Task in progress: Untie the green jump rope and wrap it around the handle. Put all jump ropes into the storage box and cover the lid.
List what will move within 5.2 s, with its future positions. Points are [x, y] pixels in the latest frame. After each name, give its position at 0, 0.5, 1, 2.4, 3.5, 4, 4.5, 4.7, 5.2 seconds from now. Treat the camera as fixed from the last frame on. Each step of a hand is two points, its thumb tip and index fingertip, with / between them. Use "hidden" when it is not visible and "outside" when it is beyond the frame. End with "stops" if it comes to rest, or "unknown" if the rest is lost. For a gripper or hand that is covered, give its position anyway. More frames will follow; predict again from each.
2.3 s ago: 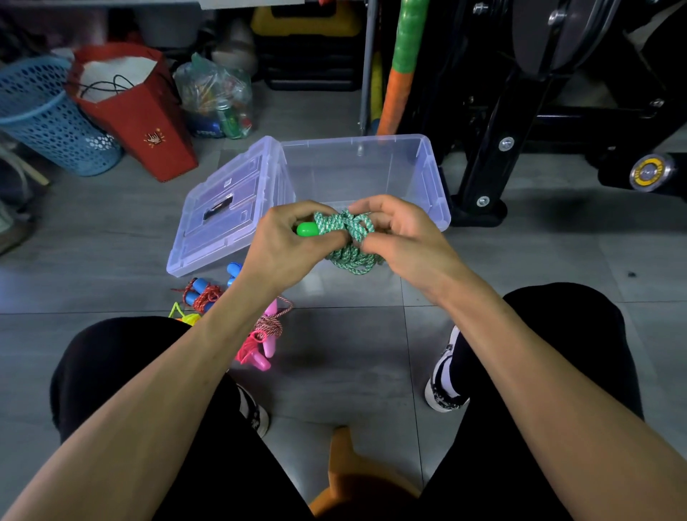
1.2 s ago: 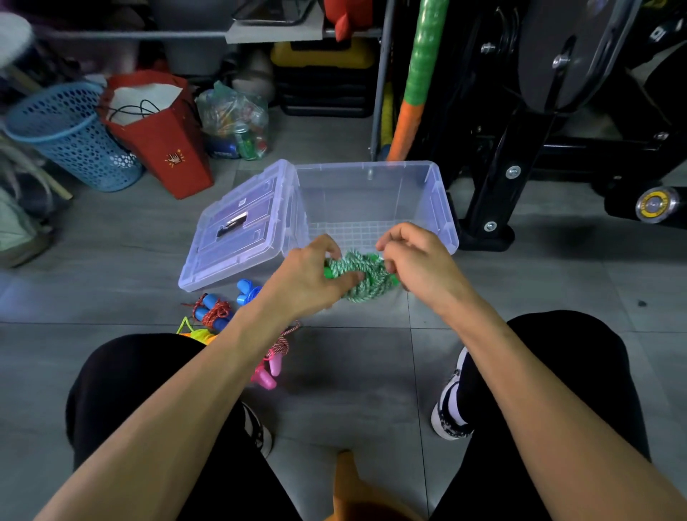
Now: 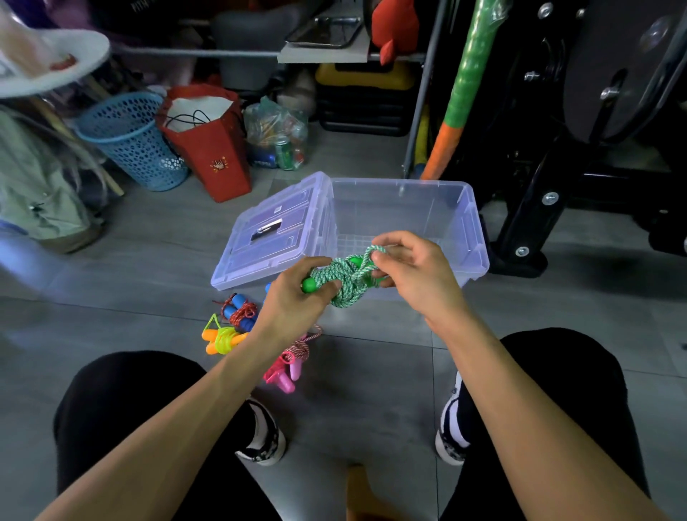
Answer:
green jump rope: [343, 280] [350, 284] [324, 293] [325, 344] [387, 253] [371, 255] stops
hot pink jump rope: [279, 373] [279, 373] [279, 373] [265, 364] [351, 241] stops
left hand: [339, 280]/[334, 263] [342, 289]/[338, 268] [316, 300]/[307, 287] [270, 347]/[258, 360] [367, 234]/[359, 232] [350, 229]/[356, 227] [270, 293]/[272, 288] [250, 323]/[252, 322] [233, 335]/[225, 346]
right hand: [376, 252]/[374, 245] [368, 246]/[378, 254] [338, 277]/[351, 288] [315, 325]/[323, 320] [377, 237]/[387, 243] [372, 237]/[370, 231] [313, 288]/[309, 283] [307, 319]/[307, 313] [282, 339]/[296, 327]

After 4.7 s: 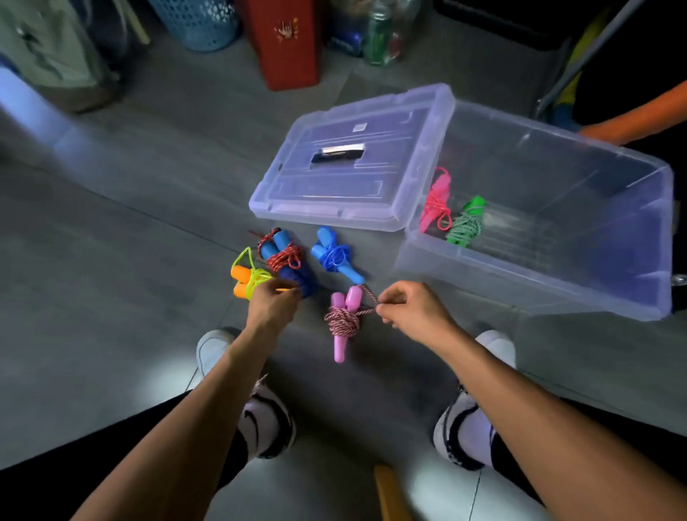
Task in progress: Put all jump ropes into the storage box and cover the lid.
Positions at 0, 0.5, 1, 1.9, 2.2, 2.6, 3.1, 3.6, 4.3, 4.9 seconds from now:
light pink jump rope with striped cord: [342, 321] [342, 323] [357, 319] [590, 236] [551, 244] [530, 241] stops
orange jump rope with yellow cord: [255, 283] [251, 299] [278, 301] [515, 198] [495, 221] [496, 231] stops
blue jump rope with red cord: [284, 259] [284, 259] [284, 259] [284, 259] [284, 259] [284, 259] [284, 259] [284, 259] [274, 289] [417, 228]
blue jump rope with blue cord: [335, 256] [335, 256] [335, 256] [335, 256] [335, 256] [335, 256] [335, 256] [335, 256] [333, 276] [530, 255]
left hand: [298, 292]/[300, 290] [269, 288]/[256, 297] [284, 304]/[291, 297] [559, 195]/[553, 212] [526, 224]/[519, 230] [498, 214]/[514, 208] [336, 266]/[345, 269] [305, 260]/[264, 252] [280, 290]/[273, 287] [421, 268]/[424, 200]
right hand: [378, 312]/[380, 307] [330, 313]/[349, 301] [342, 325]/[347, 313] [630, 220]/[615, 257] [573, 221]/[578, 241] [544, 241]/[539, 230] [414, 260]/[408, 245] [352, 273]/[354, 262] [323, 296]/[341, 277] [531, 297]/[538, 232]

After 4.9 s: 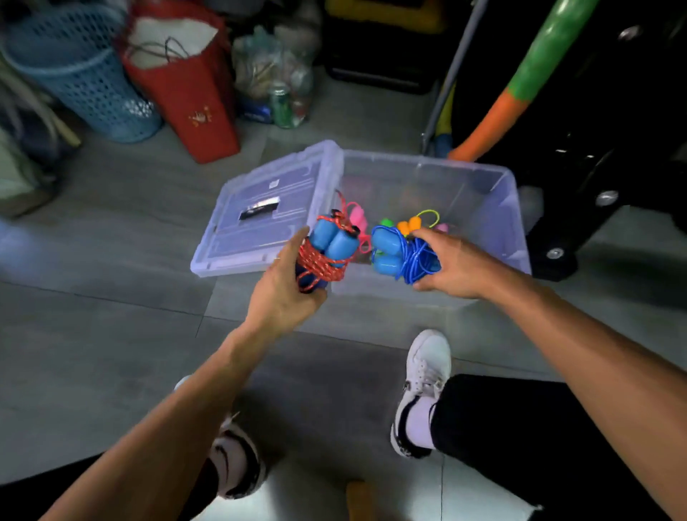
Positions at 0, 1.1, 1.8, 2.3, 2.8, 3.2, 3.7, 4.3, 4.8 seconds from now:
blue jump rope with red cord: [325, 254] [344, 361] stops
blue jump rope with blue cord: [410, 257] [405, 368] stops
clear plastic storage box: [422, 226] [421, 229] [420, 248] [406, 302] [393, 336] stops
clear box lid with black handle: [264, 208] [264, 208] [262, 216] [262, 275] [286, 293] [372, 281] [383, 299] [379, 310] [382, 312]
left hand: [325, 285]/[317, 232] [359, 285]/[369, 270] [285, 283]/[285, 255] [289, 348]/[274, 328] [373, 408]/[363, 371] [407, 417]/[431, 380] [398, 412]/[412, 383] [394, 413]/[403, 370] [389, 413]/[395, 361]
right hand: [416, 289]/[412, 238] [459, 304]/[453, 290] [383, 300]/[373, 291] [361, 372]/[352, 369] [430, 355]/[418, 352] [492, 374]/[495, 344] [503, 377]/[513, 376] [490, 368]/[512, 376] [504, 377]/[514, 366]

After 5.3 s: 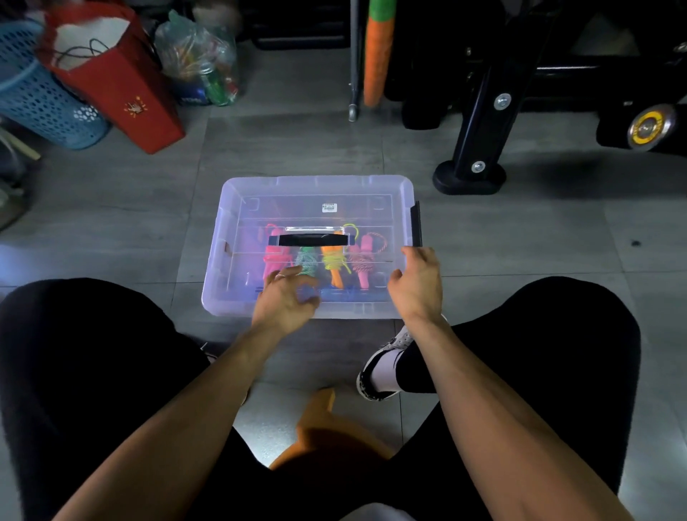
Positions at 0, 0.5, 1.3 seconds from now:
left hand: [314, 299]/[316, 277] [222, 274]/[198, 266] [241, 282]/[223, 257]
right hand: [401, 271]/[403, 252] [301, 282]/[294, 260] [310, 305]/[304, 268]

